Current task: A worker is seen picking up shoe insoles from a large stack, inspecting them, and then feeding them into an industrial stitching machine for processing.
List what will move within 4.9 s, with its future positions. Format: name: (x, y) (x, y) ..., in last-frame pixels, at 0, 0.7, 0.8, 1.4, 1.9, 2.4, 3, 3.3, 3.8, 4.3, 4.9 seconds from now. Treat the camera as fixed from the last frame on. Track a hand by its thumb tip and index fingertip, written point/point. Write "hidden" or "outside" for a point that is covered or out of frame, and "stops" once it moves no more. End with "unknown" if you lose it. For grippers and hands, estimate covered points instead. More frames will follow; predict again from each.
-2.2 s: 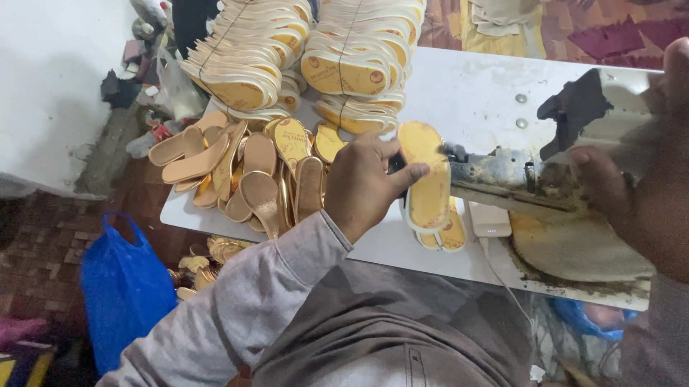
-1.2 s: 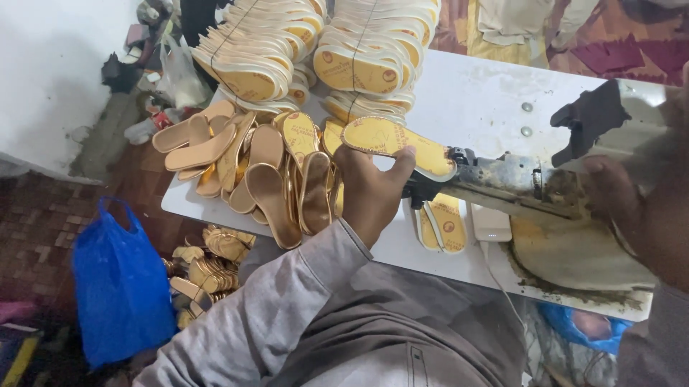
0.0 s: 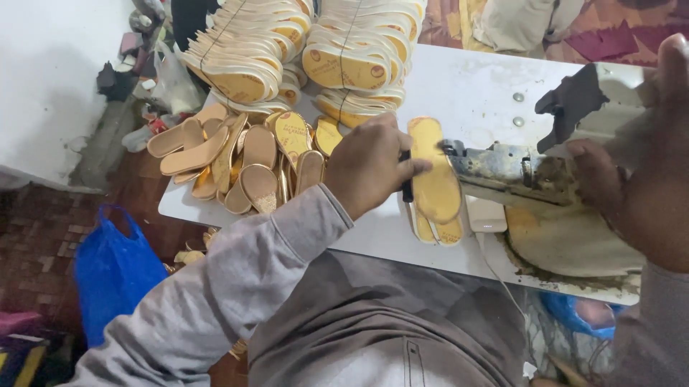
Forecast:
gold-edged insole: (435, 172) (462, 216) (454, 226) (449, 306) (422, 279) (408, 234) (391, 241) (385, 242) (312, 193) (269, 164) (269, 164)
gold-edged insole: (421, 226) (421, 226) (421, 226) (421, 226) (421, 226) (421, 226) (421, 226) (421, 226) (397, 223) (385, 222) (374, 243)
left hand: (433, 165)/(396, 164) (430, 229)/(432, 225) (431, 242)/(436, 230) (432, 229)/(436, 209) (421, 220)/(423, 211) (373, 189)/(374, 177) (400, 253)/(403, 234) (402, 250)/(407, 240) (284, 155)/(252, 132) (373, 216)/(370, 210) (368, 234)/(373, 232)

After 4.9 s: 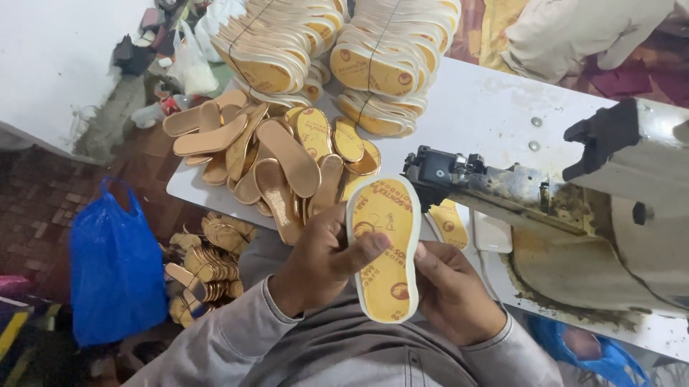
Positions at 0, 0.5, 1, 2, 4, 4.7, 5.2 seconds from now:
gold-edged insole: (384, 247) (433, 235) (449, 175) (410, 145) (408, 150) (416, 182) (451, 167)
left hand: (387, 237)/(389, 236) (437, 260)/(421, 225) (446, 171)/(431, 168) (417, 155)/(397, 153) (415, 148)/(399, 158) (452, 165)/(433, 153) (447, 153)/(431, 149)
right hand: (417, 249)/(382, 254) (452, 250)/(441, 248) (637, 164)/outside (626, 159)/outside (628, 163)/outside (627, 161)/outside (629, 161)/outside

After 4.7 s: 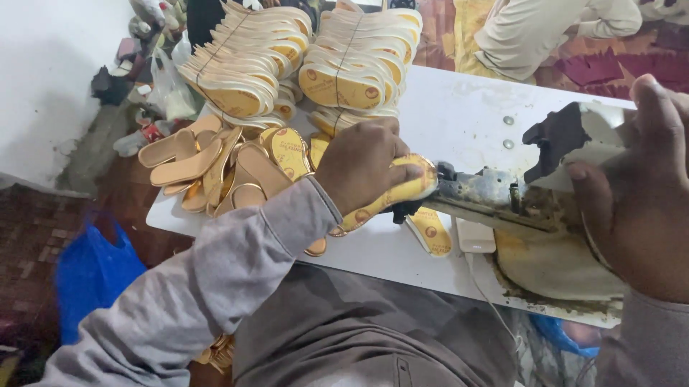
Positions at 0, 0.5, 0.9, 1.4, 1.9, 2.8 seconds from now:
gold-edged insole: (388, 193) (421, 174) (293, 149) (289, 158) stops
gold-edged insole: (430, 230) (430, 230) (428, 225) (383, 269) (441, 244) (428, 252)
left hand: (422, 173)/(403, 162) (415, 162)/(401, 158) (295, 131)/(276, 109) (380, 308)/(363, 303) (383, 315)/(400, 282) (428, 285)/(402, 261)
right hand: (579, 160)/(646, 84) (579, 160)/(649, 81) (425, 233)/(444, 225) (385, 278)/(389, 284) (437, 275)/(439, 272) (441, 273)/(432, 274)

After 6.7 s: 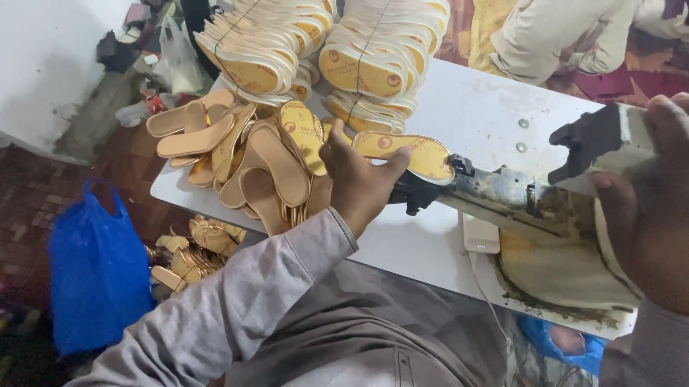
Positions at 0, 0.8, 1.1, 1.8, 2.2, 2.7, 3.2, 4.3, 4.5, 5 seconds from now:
gold-edged insole: (404, 155) (417, 197) (440, 177) (446, 273) (419, 305) (427, 311) (362, 246) (305, 225) (312, 174) (279, 167)
loose pile of gold insoles: (248, 156) (248, 156) (248, 156) (248, 156) (248, 156) (248, 156) (248, 156) (248, 156) (248, 156) (261, 166)
left hand: (405, 153)/(338, 122) (442, 176)/(401, 174) (441, 159)/(421, 142) (393, 244)/(366, 173) (416, 269)/(417, 263) (425, 272)/(423, 273) (334, 210)/(339, 199) (254, 242)/(265, 265) (234, 200)/(242, 198) (220, 127)/(200, 105)

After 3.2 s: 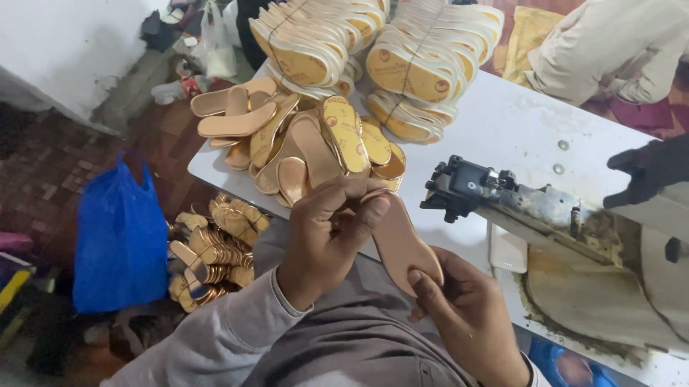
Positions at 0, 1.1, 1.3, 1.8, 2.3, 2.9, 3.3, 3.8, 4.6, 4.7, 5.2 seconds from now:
gold-edged insole: (401, 242) (340, 216) (351, 166) (316, 157) hidden hidden hidden hidden hidden hidden hidden
loose pile of gold insoles: (301, 148) (301, 148) (301, 148) (313, 154) (379, 190) (399, 194) (387, 196) stops
small stack of gold insoles: hidden hidden hidden hidden hidden (360, 186) (281, 174) (280, 190) (276, 219) (258, 209) (281, 221)
left hand: (382, 203)/(385, 193) (295, 225)/(297, 249) (275, 183)/(280, 182) (259, 111)/(242, 89) (343, 165)/(317, 150) (354, 212)/(353, 166) (269, 153)/(300, 152) (245, 158)/(303, 160) (292, 205)/(297, 182) (270, 185)/(273, 168) (306, 210)/(307, 187)
right hand: (413, 274)/(405, 254) (350, 225)/(345, 236) (365, 171)/(362, 155) (315, 234)/(338, 172) (425, 241)/(434, 210) (371, 220)/(390, 191) (324, 228)/(341, 193) (327, 215)/(338, 193) (322, 205)/(319, 181) (326, 209)/(325, 200) (298, 152)/(305, 124)

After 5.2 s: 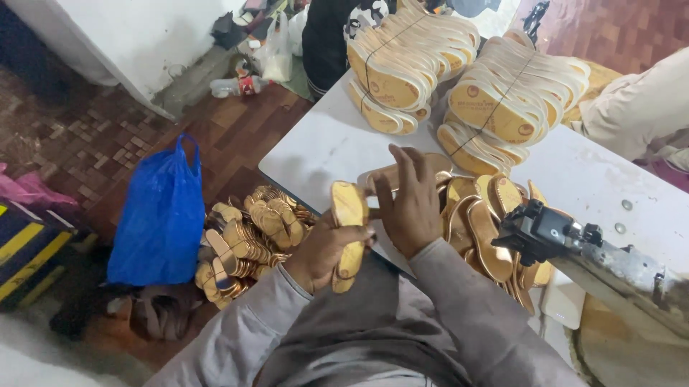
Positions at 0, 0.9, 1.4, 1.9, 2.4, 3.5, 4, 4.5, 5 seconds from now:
small stack of gold insoles: (348, 234) (318, 195) (334, 210) (349, 217) (354, 231) (354, 209) (381, 239) (375, 245) (363, 201)
gold-edged insole: hidden (412, 202) (401, 206) (358, 215) hidden hidden hidden hidden hidden
gold-edged insole: (500, 296) (500, 296) (500, 296) (500, 296) (500, 296) (479, 277) (437, 266) (382, 245) hidden
gold-edged insole: hidden hidden hidden hidden hidden (472, 236) (472, 236) (472, 236) (412, 214)
left hand: (376, 229)/(376, 206) (338, 175)/(332, 170) (347, 184)/(348, 187) (370, 219)/(372, 203) (370, 232)/(370, 221) (376, 216)/(383, 193) (397, 250)/(408, 231) (387, 224)/(387, 227) (366, 183)/(338, 151)
right hand: (380, 173)/(391, 147) (379, 244)/(395, 237) (423, 236)/(418, 219) (457, 250)/(461, 224) (427, 239)/(442, 233) (470, 315)/(490, 272) (444, 282)/(431, 271) (406, 267)/(436, 225) (409, 238)/(415, 205)

